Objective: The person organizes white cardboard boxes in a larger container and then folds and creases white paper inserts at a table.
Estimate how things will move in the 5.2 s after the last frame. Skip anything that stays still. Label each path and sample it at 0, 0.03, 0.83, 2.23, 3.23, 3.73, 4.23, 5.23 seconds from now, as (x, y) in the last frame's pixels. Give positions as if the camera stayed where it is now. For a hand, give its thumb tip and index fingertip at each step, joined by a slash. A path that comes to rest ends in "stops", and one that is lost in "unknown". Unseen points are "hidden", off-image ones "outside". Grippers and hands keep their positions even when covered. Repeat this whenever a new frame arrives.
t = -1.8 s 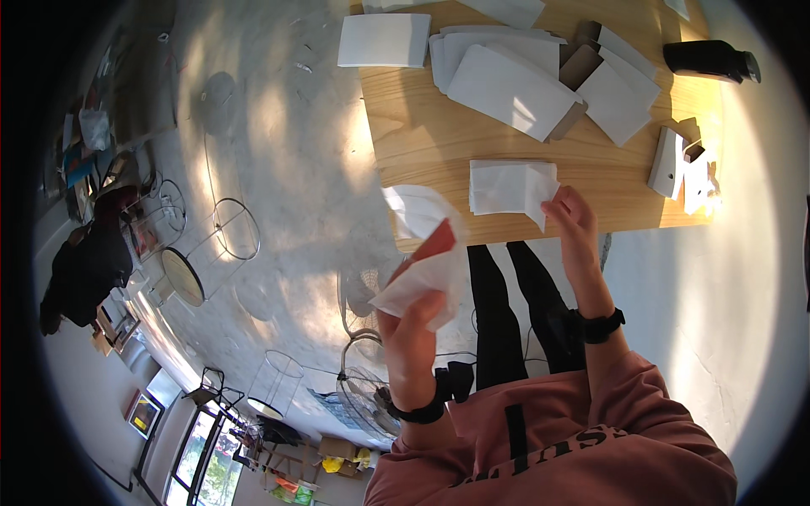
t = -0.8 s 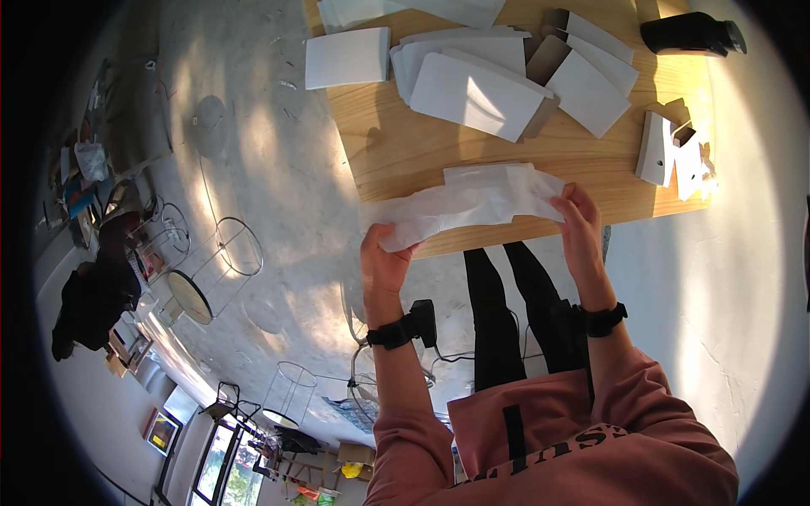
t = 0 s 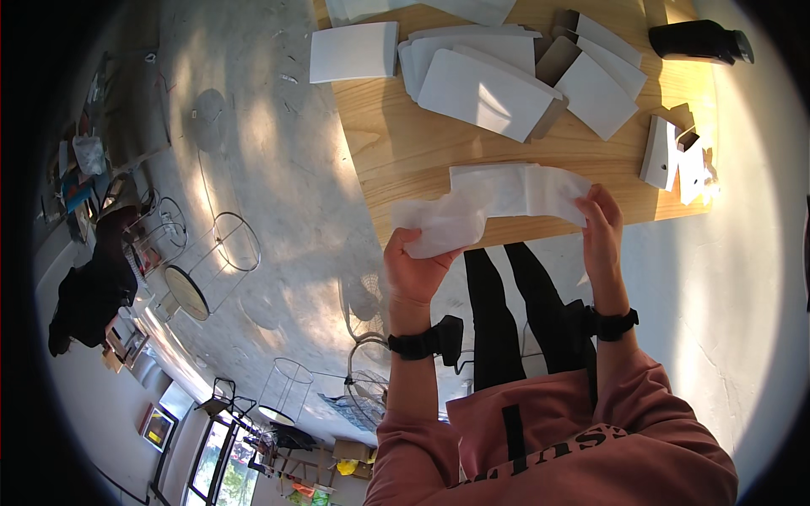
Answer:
long white tissue paper strip: (439, 223) (442, 221) (476, 231) (453, 203) stops
stack of folded white tissue paper: (499, 188) (500, 189) (493, 186) (497, 170) (497, 170) (497, 170) (512, 172) (494, 176)
left hand: (410, 231)/(427, 200) (412, 231)/(430, 200) (447, 239)/(474, 207) (391, 217)/(392, 218) (395, 212)/(394, 215) (397, 210)/(394, 213) (398, 210)/(394, 213) (390, 211)/(393, 218)
right hand: (581, 202)/(590, 212) (582, 202)/(590, 211) (600, 196)/(607, 206) (533, 203)/(539, 200) (531, 203)/(551, 200) (573, 192)/(593, 188) (587, 193)/(595, 195) (495, 215)/(504, 201)

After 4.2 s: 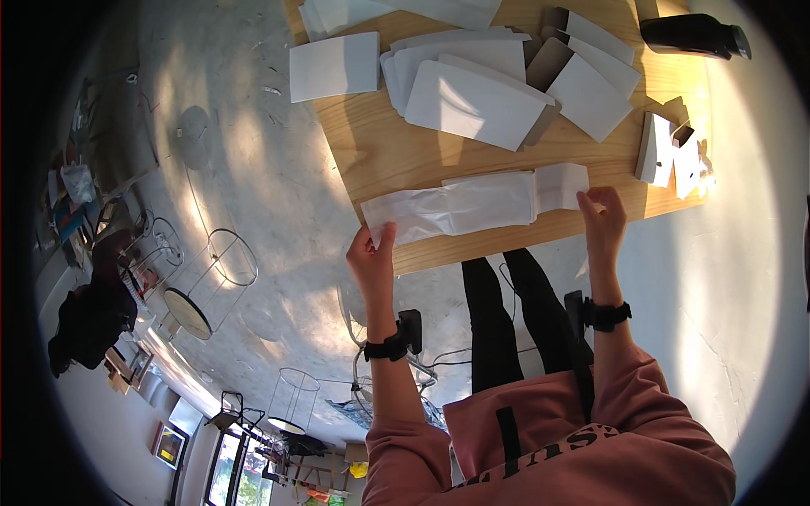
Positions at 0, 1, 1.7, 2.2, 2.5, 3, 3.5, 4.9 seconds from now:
long white tissue paper strip: (449, 207) (446, 209) (446, 209) (444, 209) (447, 209) (447, 207) (465, 204) (488, 201)
stack of folded white tissue paper: (506, 181) (491, 191) (488, 200) stops
left hand: (392, 224)/(389, 227) (385, 226)/(388, 232) (387, 224)/(389, 235) (386, 224)/(389, 232) (385, 226)/(387, 228) (388, 225)/(390, 232) (440, 240)/(431, 236) (458, 224)/(456, 207)
right hand: (582, 195)/(591, 197) (491, 226)/(500, 213) (555, 191)/(529, 178) (539, 194)/(503, 187) (469, 265)/(462, 253) (466, 257)/(460, 248) (477, 239)/(470, 229) (529, 208)/(547, 187)

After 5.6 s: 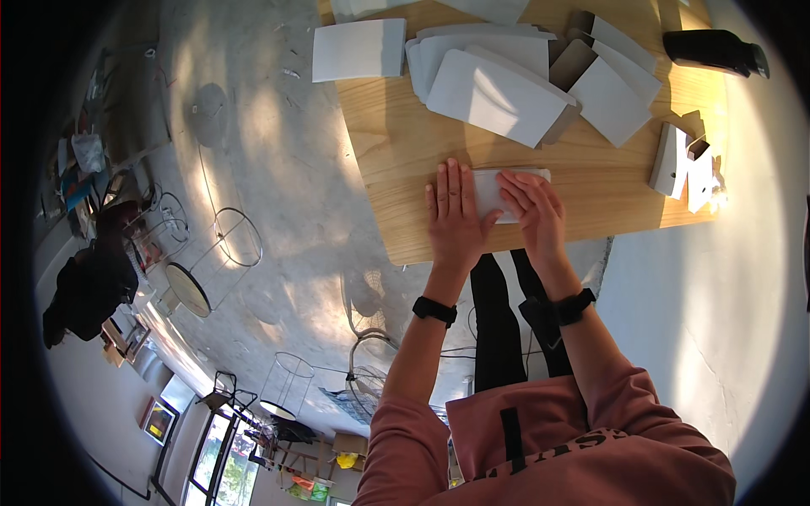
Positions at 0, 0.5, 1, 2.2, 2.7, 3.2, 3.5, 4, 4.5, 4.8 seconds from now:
stack of folded white tissue paper: (499, 195) (499, 195) (506, 195) (505, 194) (506, 194) (506, 195) (505, 194) (503, 194) (515, 201) (510, 212)
left hand: (490, 207)/(462, 168) (482, 216)/(472, 205) (490, 211)/(485, 204) (489, 210)/(484, 205) (489, 210)/(484, 204) (489, 210)/(484, 204) (491, 209)/(484, 203) (490, 210)/(485, 204) (466, 223)/(466, 218) (486, 242)/(503, 216)
right hand: (537, 183)/(520, 176) (570, 197)/(572, 189) (534, 203)/(548, 189) (542, 189)/(544, 193) (535, 192)/(546, 194) (530, 196)/(548, 193) (523, 195)/(543, 192) (517, 201)/(530, 192) (533, 209)/(538, 197) (521, 246)/(528, 229)

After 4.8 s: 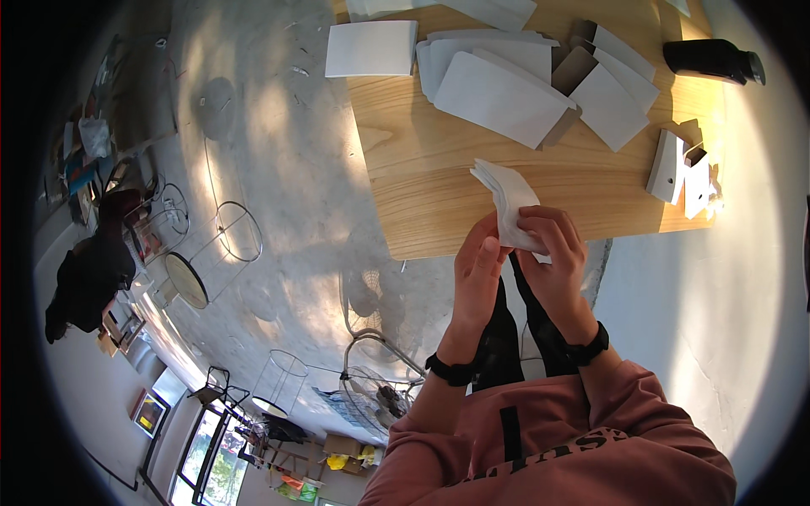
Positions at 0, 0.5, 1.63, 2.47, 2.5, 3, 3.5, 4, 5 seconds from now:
stack of folded white tissue paper: (511, 205) (507, 205) (492, 260) (514, 210) (513, 207) (516, 209) (515, 210) (504, 206) (506, 201)
left hand: (488, 235)/(505, 213) (477, 227)/(490, 209) (459, 279)/(456, 251) (485, 226)/(493, 207) (484, 224)/(492, 205) (490, 222)/(494, 199) (493, 217)/(489, 206) (460, 196)/(477, 195) (485, 212)/(474, 213)
right hand: (521, 243)/(528, 224) (508, 260)/(518, 231) (535, 240)/(509, 225) (544, 217)/(533, 204) (544, 216)/(532, 202) (546, 212)/(535, 191) (544, 210)/(540, 194) (540, 190)/(526, 194) (530, 203)/(528, 189)

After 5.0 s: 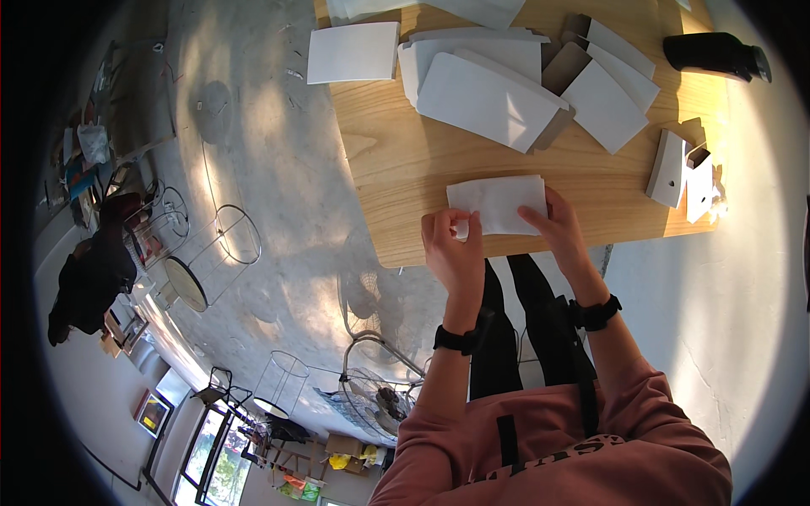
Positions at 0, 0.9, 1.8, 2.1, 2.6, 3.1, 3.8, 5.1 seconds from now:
stack of folded white tissue paper: (497, 206) (502, 204) (499, 205) (492, 204) (495, 198) (491, 200) (507, 205) (561, 214)
left hand: (475, 218)/(464, 219) (479, 240)/(467, 175) (471, 237)/(467, 177) (459, 231)/(434, 202) (485, 215)/(468, 217) (492, 200)/(468, 205) (485, 202)/(472, 204) (517, 222)/(541, 202)
right hand: (522, 208)/(522, 192) (522, 222)/(542, 187) (536, 230)/(526, 167) (515, 225)/(519, 188) (508, 201)/(500, 191) (510, 200)/(500, 192) (541, 192)/(533, 180) (585, 225)/(576, 202)

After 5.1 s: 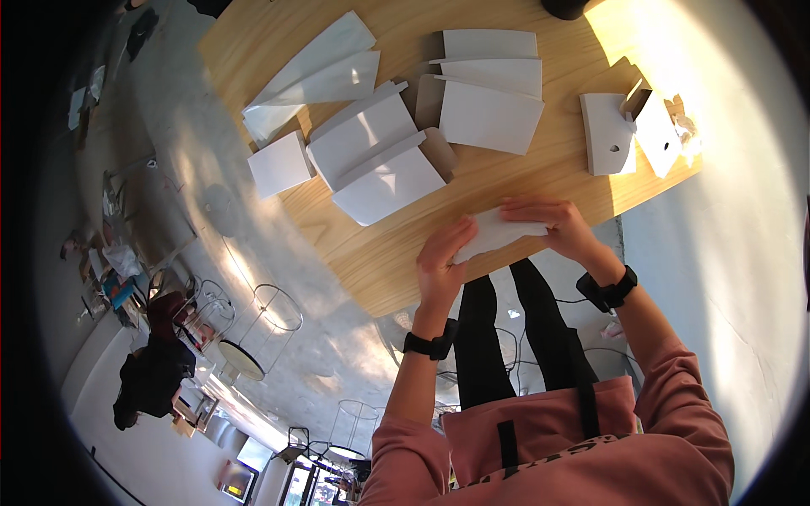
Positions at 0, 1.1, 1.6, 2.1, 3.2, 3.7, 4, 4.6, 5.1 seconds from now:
stack of folded white tissue paper: (496, 231) (529, 235) (530, 246) (559, 232) hidden hidden hidden hidden hidden
flat white cardboard box: (394, 183) (394, 183) (394, 183) (409, 178) outside hidden hidden hidden outside
left hand: (463, 251)/(474, 228) (474, 233)/(469, 216) (478, 231)/(476, 204) (434, 196)/(400, 144) outside unknown
right hand: (533, 230)/(508, 215) (557, 235)/(550, 230) (562, 251)/(556, 241) (587, 240)/(579, 238) unknown

